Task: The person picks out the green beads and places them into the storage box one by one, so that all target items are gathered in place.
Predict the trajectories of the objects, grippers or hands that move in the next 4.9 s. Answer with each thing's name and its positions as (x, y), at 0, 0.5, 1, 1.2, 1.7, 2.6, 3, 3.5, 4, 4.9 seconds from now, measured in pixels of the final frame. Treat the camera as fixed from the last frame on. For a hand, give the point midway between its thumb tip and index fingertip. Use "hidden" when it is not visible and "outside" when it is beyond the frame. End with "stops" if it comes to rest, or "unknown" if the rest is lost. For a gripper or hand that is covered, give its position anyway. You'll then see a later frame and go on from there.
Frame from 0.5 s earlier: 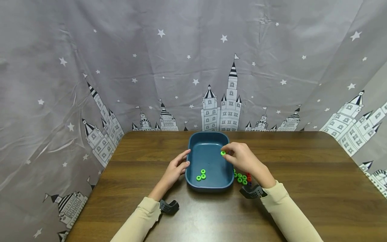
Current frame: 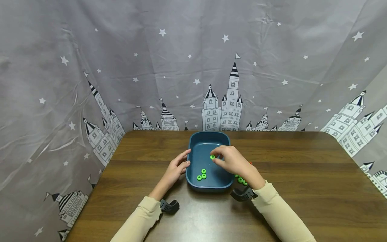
green ring bead: (213, 157) (207, 162) (206, 167) (207, 169) (207, 170) (206, 173) stops
right hand: (204, 158) (198, 163) (198, 168) (199, 169) (201, 171) (200, 172) (201, 172) (201, 173) (201, 171) (222, 152)

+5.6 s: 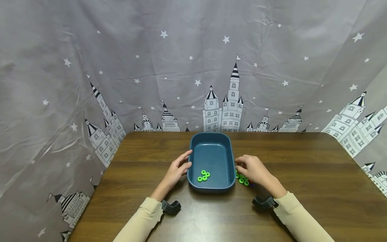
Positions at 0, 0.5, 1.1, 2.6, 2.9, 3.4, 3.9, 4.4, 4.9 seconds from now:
green ring bead: (237, 177) hidden hidden (239, 158) (234, 155) (223, 156) (214, 159) (208, 162) (206, 164)
right hand: (228, 164) (226, 171) (227, 171) (231, 159) (226, 156) (214, 156) (205, 159) (199, 162) (198, 164)

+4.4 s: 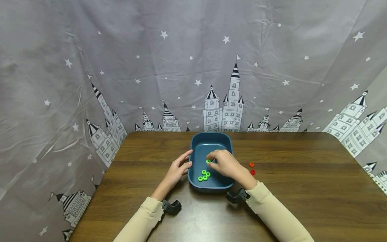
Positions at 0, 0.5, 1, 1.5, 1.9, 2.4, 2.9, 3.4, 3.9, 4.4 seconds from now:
green ring bead: (208, 161) (206, 164) (207, 166) (207, 169) (207, 170) (206, 172) stops
right hand: (200, 161) (198, 164) (199, 166) (201, 168) (201, 169) (200, 170) (200, 169) (203, 160) (227, 155) (233, 166)

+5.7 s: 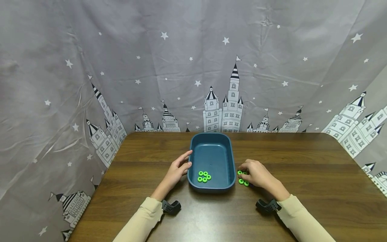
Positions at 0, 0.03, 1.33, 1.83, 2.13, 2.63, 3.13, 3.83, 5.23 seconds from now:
green ring bead: (239, 173) (240, 173) (221, 156) (209, 160) (207, 164) (208, 168) stops
right hand: (231, 173) (231, 173) (212, 157) (201, 161) (199, 165) (201, 169) (202, 171) (200, 164) (238, 170)

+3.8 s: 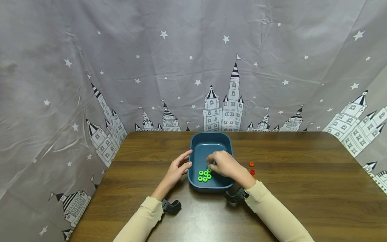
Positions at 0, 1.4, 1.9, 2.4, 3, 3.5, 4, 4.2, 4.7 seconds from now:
green ring bead: (246, 173) (246, 173) (244, 171) (243, 171) (243, 169) (239, 158) (225, 154) (218, 155) (211, 161)
right hand: (201, 163) (238, 169) (236, 172) (235, 171) (235, 170) (231, 158) (217, 154) (210, 156) (202, 162)

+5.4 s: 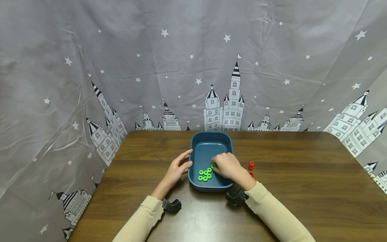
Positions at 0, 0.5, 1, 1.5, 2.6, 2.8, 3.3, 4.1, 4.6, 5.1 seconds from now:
green ring bead: (242, 180) (242, 180) (242, 180) (242, 180) (242, 180) (242, 180) (242, 180) (241, 179) (242, 176) (247, 164)
right hand: (207, 167) (208, 170) (208, 170) (205, 167) (234, 165) (234, 173) (233, 180) (233, 180) (234, 176) (239, 164)

